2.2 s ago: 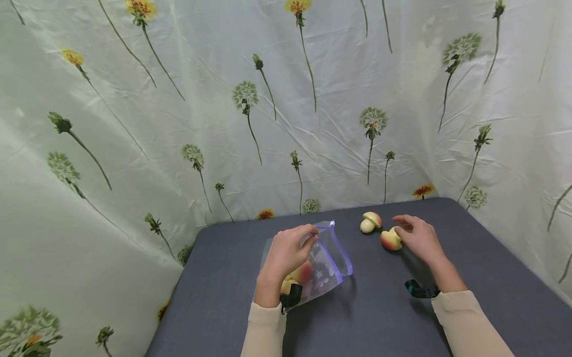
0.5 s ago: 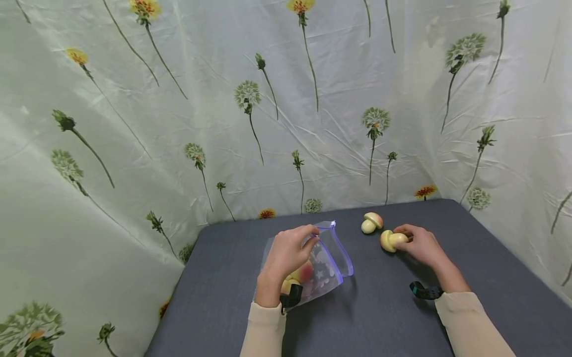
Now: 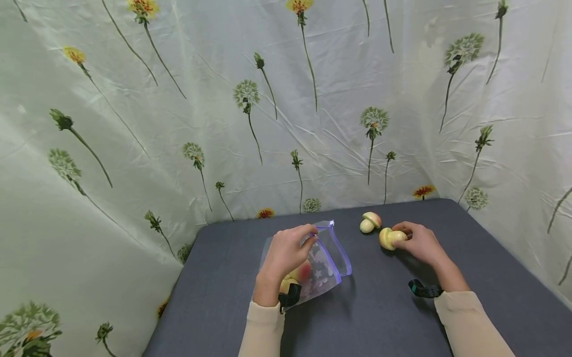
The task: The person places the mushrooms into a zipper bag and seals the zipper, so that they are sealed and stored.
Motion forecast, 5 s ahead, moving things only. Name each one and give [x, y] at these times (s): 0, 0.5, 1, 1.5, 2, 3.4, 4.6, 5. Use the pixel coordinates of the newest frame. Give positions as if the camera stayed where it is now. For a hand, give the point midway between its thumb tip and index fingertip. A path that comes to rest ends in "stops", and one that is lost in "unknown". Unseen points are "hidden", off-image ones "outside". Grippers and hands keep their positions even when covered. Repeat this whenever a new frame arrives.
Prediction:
cream mushroom with reddish cap: [391, 238] [391, 234] [386, 232] [380, 231] [373, 230] [335, 241] [327, 257] [326, 261]
right hand: [392, 237] [392, 233] [386, 231] [380, 231] [373, 230] [334, 241] [325, 257] [326, 259]

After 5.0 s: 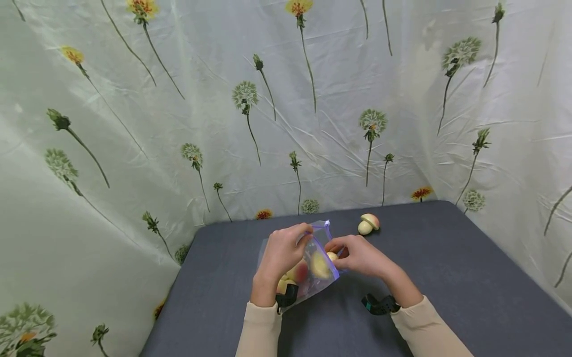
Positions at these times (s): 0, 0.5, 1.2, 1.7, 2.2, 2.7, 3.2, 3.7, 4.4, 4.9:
cream mushroom with reddish cap: [324, 263] [312, 271] stops
right hand: [324, 261] [327, 260] [336, 248] [345, 239] [349, 230] [350, 225] [350, 225] [358, 227] [360, 232] [362, 233]

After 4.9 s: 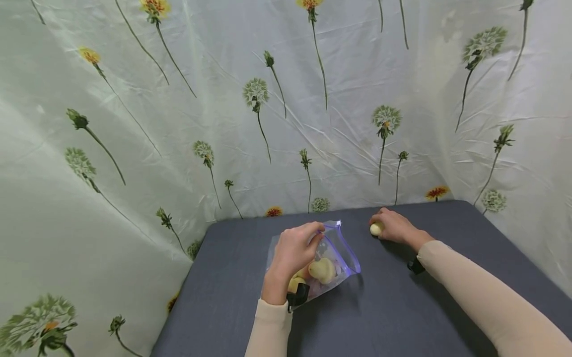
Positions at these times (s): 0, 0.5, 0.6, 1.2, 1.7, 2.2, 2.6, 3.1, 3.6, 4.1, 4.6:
cream mushroom with reddish cap: [377, 228] [378, 227] [377, 227] [377, 227] [382, 224] [384, 225] [386, 226] [387, 228] [388, 230] [389, 230] [384, 234]

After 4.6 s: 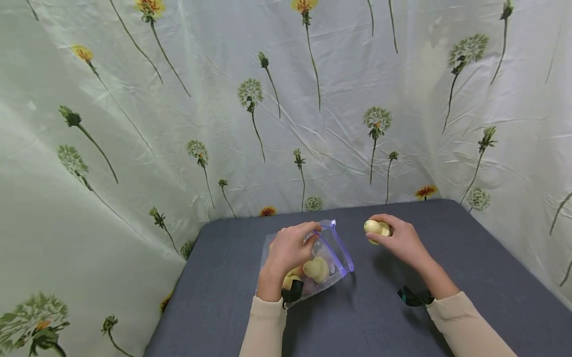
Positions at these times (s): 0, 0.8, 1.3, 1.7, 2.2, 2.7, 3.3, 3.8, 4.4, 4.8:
cream mushroom with reddish cap: [376, 230] [367, 235] [360, 237] [353, 240] [348, 242] [342, 245] [340, 248] [335, 249] [321, 263] [314, 278]
right hand: [367, 228] [359, 232] [351, 234] [344, 237] [338, 239] [332, 242] [330, 245] [327, 247] stops

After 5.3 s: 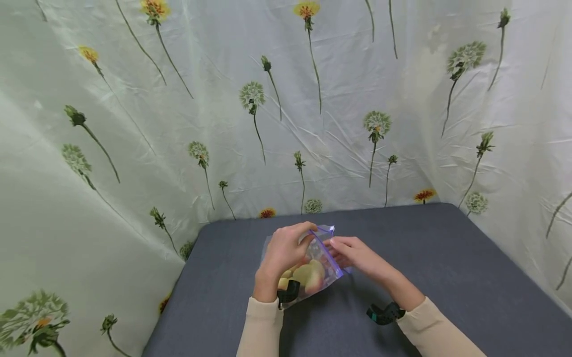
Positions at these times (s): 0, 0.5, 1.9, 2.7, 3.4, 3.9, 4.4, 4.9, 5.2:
left hand: [314, 235] [318, 238] [322, 220] [333, 222] [327, 216] [325, 215] [327, 218] [328, 222] [327, 223]
right hand: [324, 245] [340, 230] [331, 230] [333, 232] [339, 259] [342, 272] [345, 276] [340, 258] [336, 232]

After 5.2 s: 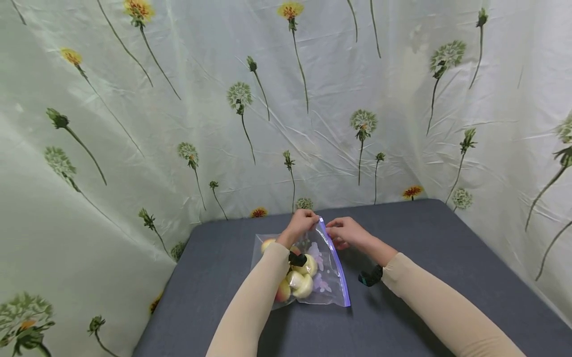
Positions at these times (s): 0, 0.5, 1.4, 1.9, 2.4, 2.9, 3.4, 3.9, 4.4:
right hand: [324, 230] [318, 221] [321, 223] [321, 228] [322, 233] [323, 235] [323, 238] [325, 240] [326, 243]

